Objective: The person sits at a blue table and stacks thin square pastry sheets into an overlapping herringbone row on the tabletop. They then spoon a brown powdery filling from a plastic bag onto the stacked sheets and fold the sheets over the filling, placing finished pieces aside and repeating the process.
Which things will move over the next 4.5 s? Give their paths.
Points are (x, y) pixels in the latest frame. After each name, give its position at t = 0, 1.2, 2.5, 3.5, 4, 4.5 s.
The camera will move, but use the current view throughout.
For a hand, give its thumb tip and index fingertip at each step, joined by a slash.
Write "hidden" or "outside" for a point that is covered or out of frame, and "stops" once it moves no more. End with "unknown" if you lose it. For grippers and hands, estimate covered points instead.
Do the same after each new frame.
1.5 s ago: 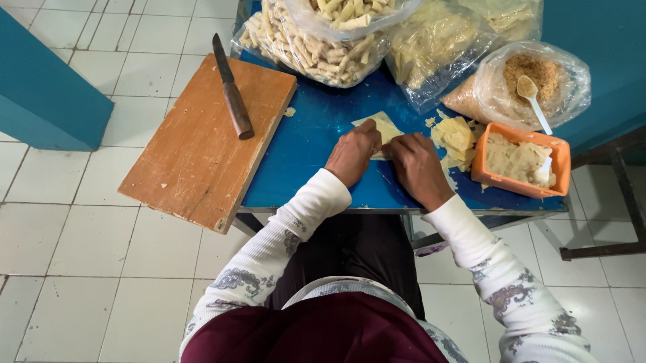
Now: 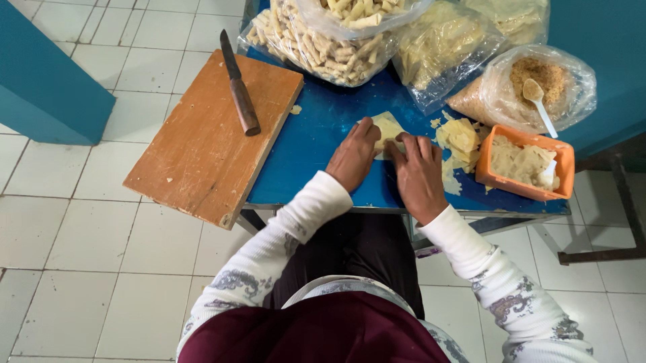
white plastic spoon: (540, 106) (540, 106) (527, 104) (407, 139) stops
thin pale yellow pastry sheet: (389, 143) (413, 128) hidden hidden hidden hidden
left hand: (378, 150)/(378, 140) (375, 165)/(379, 149) (371, 165)/(375, 149) (369, 151)/(357, 140) (369, 144)/(365, 142) (371, 143)/(366, 136)
right hand: (394, 158)/(389, 142) (416, 119)/(404, 112) (539, 112)/(536, 107) (425, 143)/(418, 138) stops

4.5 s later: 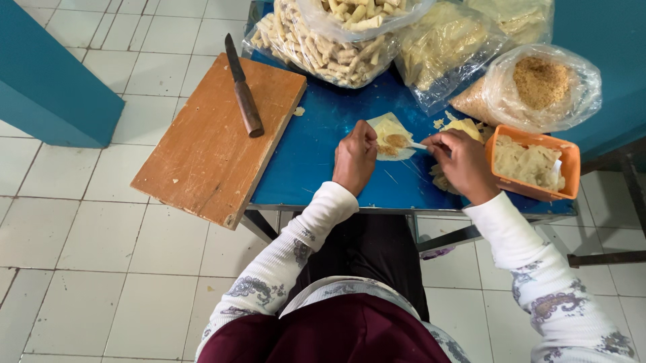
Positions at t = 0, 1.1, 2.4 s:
white plastic spoon: (410, 144) (534, 105) (534, 105)
left hand: (375, 144)/(370, 137) (381, 155)/(378, 138) (383, 136)/(384, 135)
right hand: (430, 147)/(426, 141) (414, 151)/(417, 144) (395, 139)/(397, 135)

